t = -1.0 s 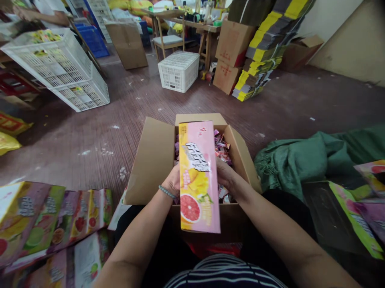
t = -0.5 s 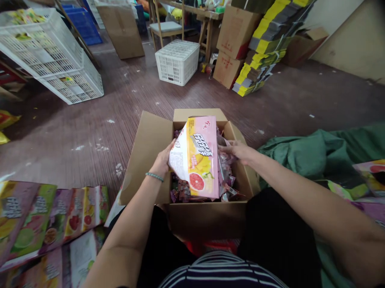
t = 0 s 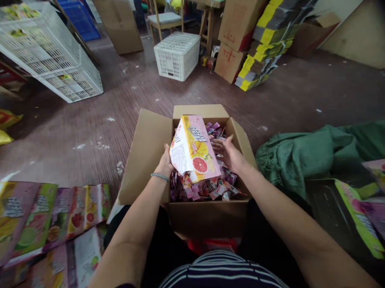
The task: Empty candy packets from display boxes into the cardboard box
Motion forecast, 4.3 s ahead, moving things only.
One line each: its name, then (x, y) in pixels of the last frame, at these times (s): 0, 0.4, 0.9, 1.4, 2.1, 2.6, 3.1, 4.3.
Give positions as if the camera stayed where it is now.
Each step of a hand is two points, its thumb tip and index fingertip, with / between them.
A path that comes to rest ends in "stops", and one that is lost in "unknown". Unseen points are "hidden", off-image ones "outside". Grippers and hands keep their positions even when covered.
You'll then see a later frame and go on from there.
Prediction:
bunch of pink and yellow candy packets: hidden hidden hidden hidden (198, 162) (198, 162) (198, 162) (213, 155)
right hand: (221, 138)/(211, 143) (203, 173)/(239, 148) (208, 173)/(207, 140) (221, 159)/(204, 148) (200, 125)/(209, 110) unknown

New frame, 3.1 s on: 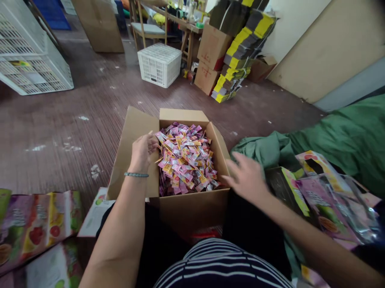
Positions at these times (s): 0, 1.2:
bunch of pink and yellow candy packets: (185, 156) (197, 154)
left hand: (152, 134)/(154, 137) (61, 162)/(60, 164)
right hand: (229, 179)/(227, 168) (189, 178)/(193, 168)

